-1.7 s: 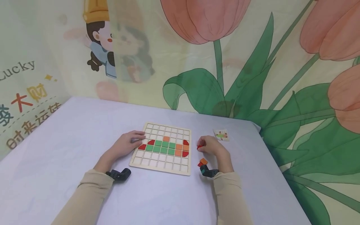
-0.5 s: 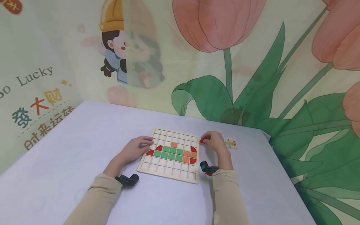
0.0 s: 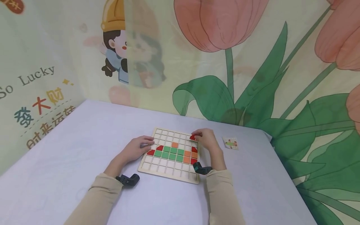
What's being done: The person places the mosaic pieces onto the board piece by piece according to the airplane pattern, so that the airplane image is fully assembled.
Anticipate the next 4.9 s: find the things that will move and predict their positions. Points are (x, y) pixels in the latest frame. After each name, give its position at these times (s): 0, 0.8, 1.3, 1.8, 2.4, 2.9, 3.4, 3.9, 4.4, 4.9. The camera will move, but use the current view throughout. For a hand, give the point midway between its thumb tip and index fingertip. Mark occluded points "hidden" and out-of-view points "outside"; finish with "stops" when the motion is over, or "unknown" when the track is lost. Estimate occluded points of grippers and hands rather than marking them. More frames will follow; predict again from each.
red quarter-circle tile: (193, 137) (177, 139) stops
right hand: (192, 136) (177, 137) (176, 138) (176, 139) (176, 140) (176, 140) (177, 140) (184, 139) (200, 155) (209, 168)

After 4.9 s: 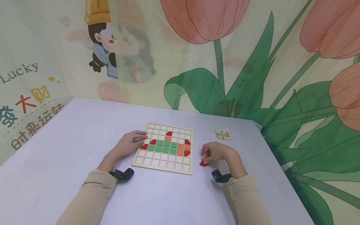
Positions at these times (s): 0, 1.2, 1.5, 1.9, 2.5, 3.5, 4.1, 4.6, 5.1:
orange square tile: (205, 160) (198, 141) (198, 141) (197, 141) (196, 139) (168, 150) (165, 157) stops
right hand: (202, 160) (198, 141) (199, 140) (198, 142) (196, 141) (167, 152) (164, 159) stops

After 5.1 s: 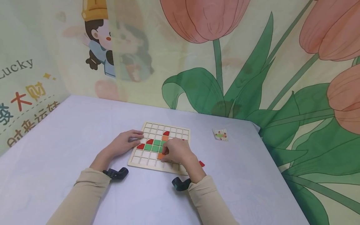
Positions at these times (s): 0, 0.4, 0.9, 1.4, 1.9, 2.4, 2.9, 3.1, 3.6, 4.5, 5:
red quarter-circle tile: (202, 164) (202, 164) (202, 164) (200, 162) (198, 160) (196, 158) (194, 152) (194, 150) (192, 147) (161, 158) (159, 160)
right hand: (161, 159) (161, 159) (161, 159) (165, 158) (194, 163) (195, 160) (193, 157) (192, 156) (189, 152) (156, 161) (156, 166)

